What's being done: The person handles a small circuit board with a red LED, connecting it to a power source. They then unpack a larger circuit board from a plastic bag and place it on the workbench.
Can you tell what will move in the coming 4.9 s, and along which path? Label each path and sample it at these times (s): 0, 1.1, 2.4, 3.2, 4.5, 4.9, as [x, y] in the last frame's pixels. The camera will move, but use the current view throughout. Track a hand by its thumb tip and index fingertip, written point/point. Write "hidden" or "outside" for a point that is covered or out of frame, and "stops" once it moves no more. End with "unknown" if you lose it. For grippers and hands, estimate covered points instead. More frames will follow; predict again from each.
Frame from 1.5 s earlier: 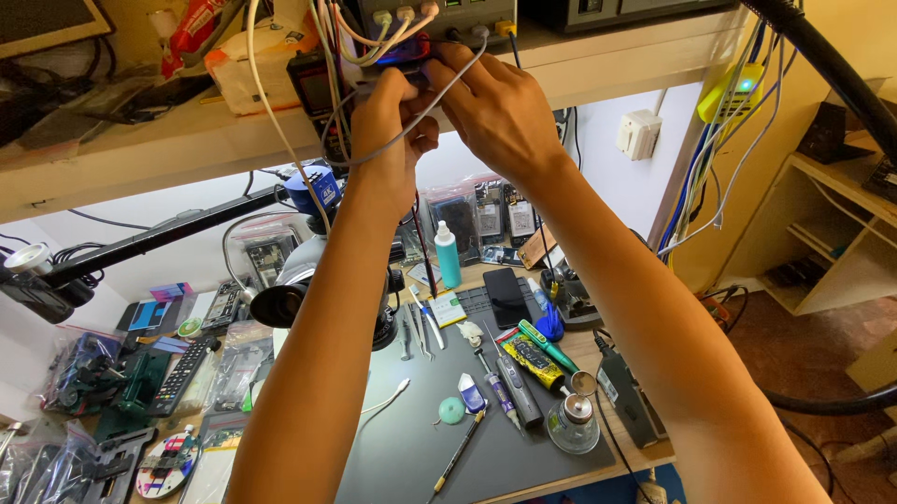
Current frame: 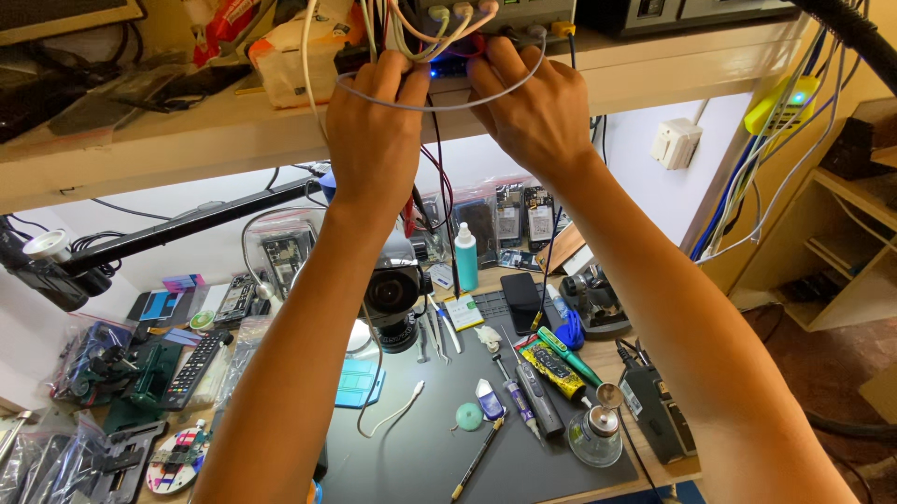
left hand: [397, 78]/[418, 78] [396, 80]/[424, 72] [416, 70]/[424, 76] [423, 80]/[427, 63] [467, 224]/[455, 223] [455, 248]/[452, 237]
right hand: [471, 69]/[481, 77] [507, 82]/[483, 65] [494, 77]/[482, 63] [483, 88]/[494, 60] [489, 95]/[499, 63] [508, 151]/[516, 123]

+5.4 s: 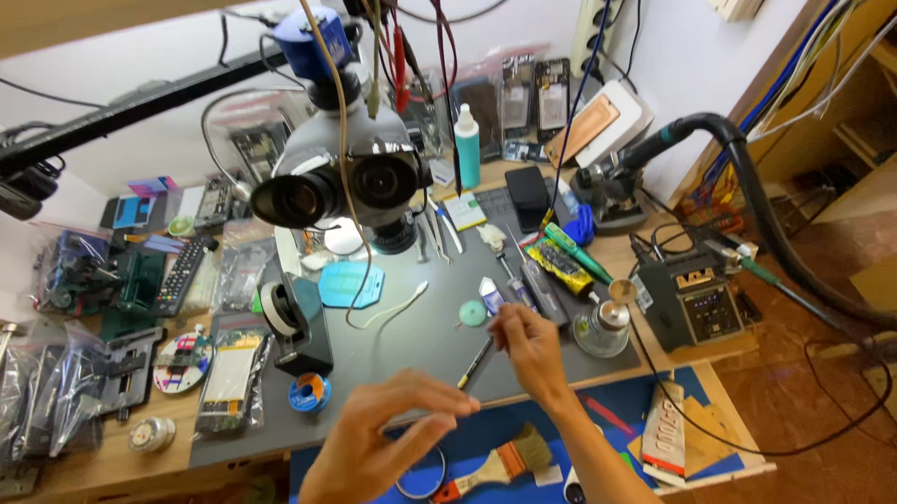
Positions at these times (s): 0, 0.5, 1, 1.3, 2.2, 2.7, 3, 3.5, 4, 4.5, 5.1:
thin black and yellow brush: [476, 363] [473, 365] [495, 344] [509, 325] [523, 315] stops
crumpled white tissue: [492, 238] [492, 238] [492, 238] [492, 238] [505, 212] [511, 217] stops
clear zip plastic bag: [231, 382] [231, 382] [231, 382] [231, 382] [231, 382] [236, 356] [245, 353] [244, 362] [244, 362] [237, 377] [134, 420]
flat phone battery: [228, 375] [228, 375] [228, 375] [228, 375] [228, 375] [233, 366] [241, 364] [240, 370] [240, 369] [230, 384] [125, 433]
phone chassis with circuit board and orange flex cables: [231, 385] [231, 385] [231, 385] [231, 385] [231, 385] [237, 363] [245, 360] [243, 367] [243, 367] [236, 381] [133, 424]
black tape dispenser: [296, 325] [296, 325] [296, 325] [296, 325] [296, 325] [296, 325] [296, 325] [296, 325] [202, 325] [223, 327] [173, 374]
blue and orange solder spool: [308, 392] [308, 392] [308, 392] [308, 392] [308, 392] [308, 392] [308, 392] [308, 392] [308, 392] [308, 392] [285, 391]
left hand: [447, 406]/[469, 405] [427, 351]/[433, 361] [428, 361]/[435, 363] [428, 360]/[434, 361] [420, 364]/[422, 368] [246, 378]/[194, 376] [257, 382]/[201, 372] [263, 376]/[201, 373] [256, 379]/[206, 369] [244, 392]/[207, 383] [143, 442]/[96, 422]
right hand: [509, 306]/[498, 331] [470, 352]/[482, 345] [498, 372]/[500, 369] [521, 357]/[519, 351] [498, 217]/[497, 209] [390, 352]/[384, 350] [393, 352]/[385, 351] [348, 390]/[342, 377] [329, 365]/[302, 327] [329, 361]/[303, 334] [253, 407]/[247, 374]

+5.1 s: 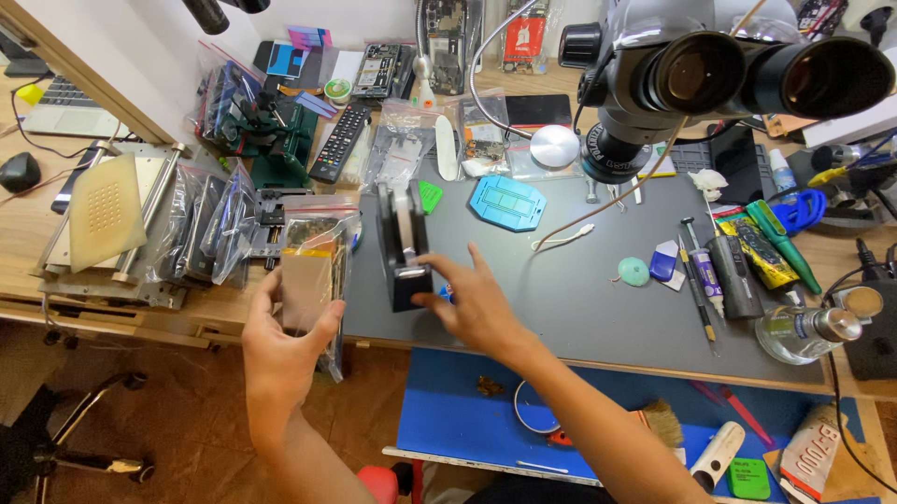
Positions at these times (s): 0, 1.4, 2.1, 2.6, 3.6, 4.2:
clear zip plastic bag: [314, 277] [553, 317] [570, 291] [570, 299] [591, 311] [590, 300]
flat phone battery: [306, 287] [537, 319] [551, 296] [555, 299] [558, 309] [576, 300]
phone chassis with circuit board and orange flex cables: [310, 280] [546, 315] [563, 294] [566, 297] [572, 308] [588, 298]
black tape dispenser: [405, 246] [374, 259] stops
blue and orange solder spool: [447, 294] [414, 270] stops
left hand: [342, 303]/[288, 268] [541, 362]/[521, 292] [544, 328]/[550, 273] [549, 330]/[553, 272] [555, 340]/[569, 279] [554, 329]/[566, 273]
right hand: [417, 300]/[417, 266] [613, 304]/[582, 276] [606, 285]/[598, 291] [609, 289]/[608, 303] [623, 292]/[621, 312] [629, 305]/[614, 302]

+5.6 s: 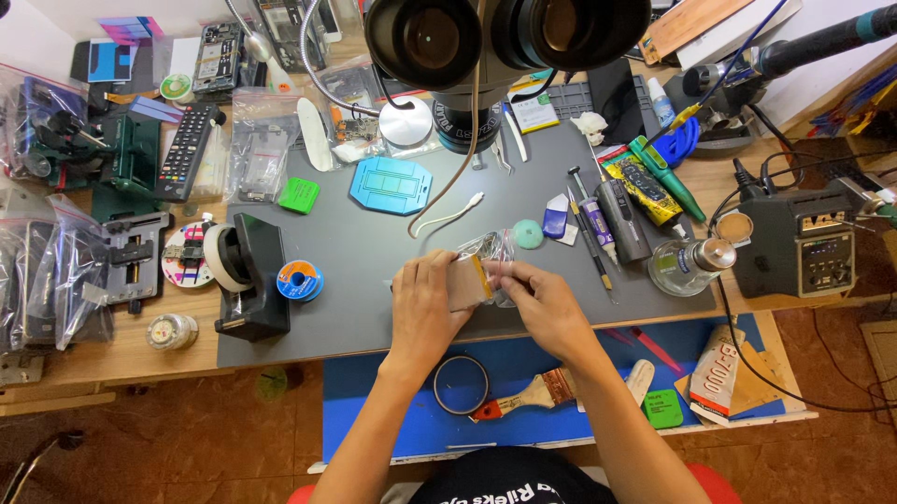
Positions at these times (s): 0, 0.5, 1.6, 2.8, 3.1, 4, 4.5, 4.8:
clear zip plastic bag: [474, 273] [475, 271] [493, 279] [473, 275] [449, 272] [438, 278] [449, 278] [459, 278]
flat phone battery: [467, 283] [469, 285] [472, 293] [556, 247] [537, 289] [530, 307] stops
phone chassis with circuit board and orange flex cables: hidden hidden hidden [445, 277] [421, 276] [428, 279] [444, 279] [474, 275]
left hand: [471, 304]/[454, 256] [477, 307]/[461, 261] [472, 308]/[455, 263] [441, 306]/[419, 255] [430, 301]/[399, 257] [425, 313]/[397, 257] [441, 315]/[418, 255] [443, 319]/[416, 255]
right hand: [506, 278]/[483, 265] [495, 282]/[493, 288] [487, 282]/[498, 293] [584, 252]/[585, 239] [548, 316]/[541, 310] [478, 254]/[465, 247] [479, 258]/[474, 261] [519, 249]/[513, 253]

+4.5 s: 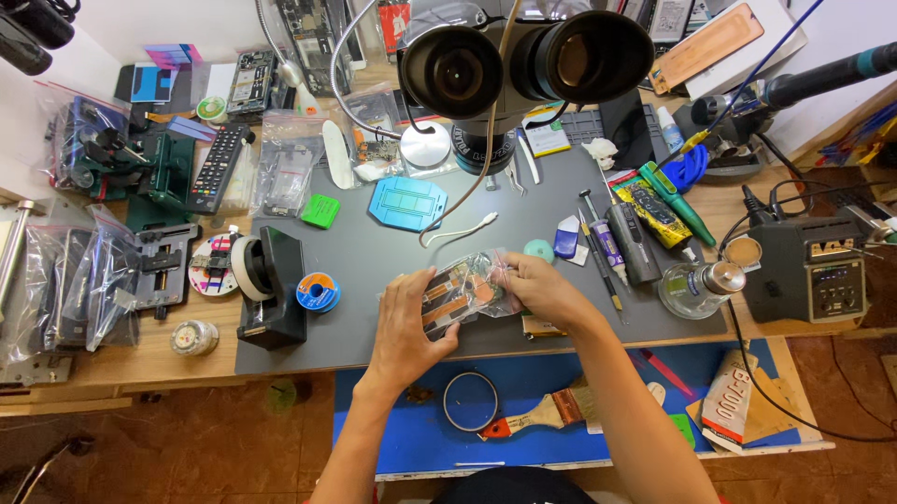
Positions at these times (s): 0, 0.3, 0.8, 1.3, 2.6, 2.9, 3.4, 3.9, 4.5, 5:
clear zip plastic bag: [464, 287] [474, 287] [464, 283] [421, 309] [421, 309] [421, 309] [473, 300] [473, 300] [461, 303] [428, 305]
phone chassis with circuit board and orange flex cables: [457, 291] [485, 289] [554, 261] [557, 262] [477, 281] [474, 312] [416, 313] [360, 302] [374, 303] [393, 288]
left hand: [453, 327]/[432, 268] [454, 330]/[431, 267] [445, 326]/[419, 266] [478, 323]/[443, 274] [488, 320]/[444, 275] [446, 308]/[448, 296] [399, 320]/[401, 296] [343, 313]/[340, 292] [360, 315]/[352, 293] [400, 303]/[381, 291]
right hand: [491, 272]/[486, 275] [530, 265]/[524, 269] [612, 260]/[604, 262] [624, 272]/[613, 278] [505, 283]/[496, 265] [503, 285]/[488, 278] [475, 296]/[473, 269] [509, 284]/[501, 284] [485, 270]/[505, 237] [428, 327]/[430, 273]

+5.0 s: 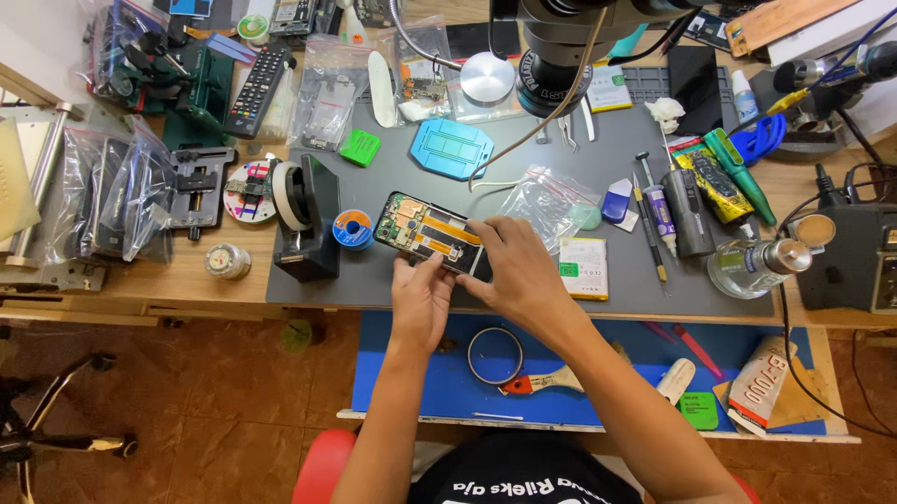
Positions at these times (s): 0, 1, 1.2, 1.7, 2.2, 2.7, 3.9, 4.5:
phone chassis with circuit board and orange flex cables: [432, 235] [439, 227] [443, 225] [441, 219] [477, 224] [505, 240] [384, 288] [383, 290]
black phone back frame: hidden [426, 243] [423, 240] [425, 235] [417, 222] [420, 204] [413, 216] [455, 225]
left hand: [438, 251]/[419, 238] [382, 235]/[414, 230] [382, 235]/[411, 228] [397, 236]/[414, 230] [402, 231]/[398, 220] [417, 220]/[403, 202] [378, 285]/[387, 256] [375, 284]/[385, 254]
right hand: [463, 279]/[471, 224] [464, 266]/[478, 222] [464, 260]/[473, 222] [475, 245]/[471, 220] [521, 251]/[509, 232] [537, 276]/[530, 252] [452, 223]/[460, 222] [500, 224]/[505, 232]

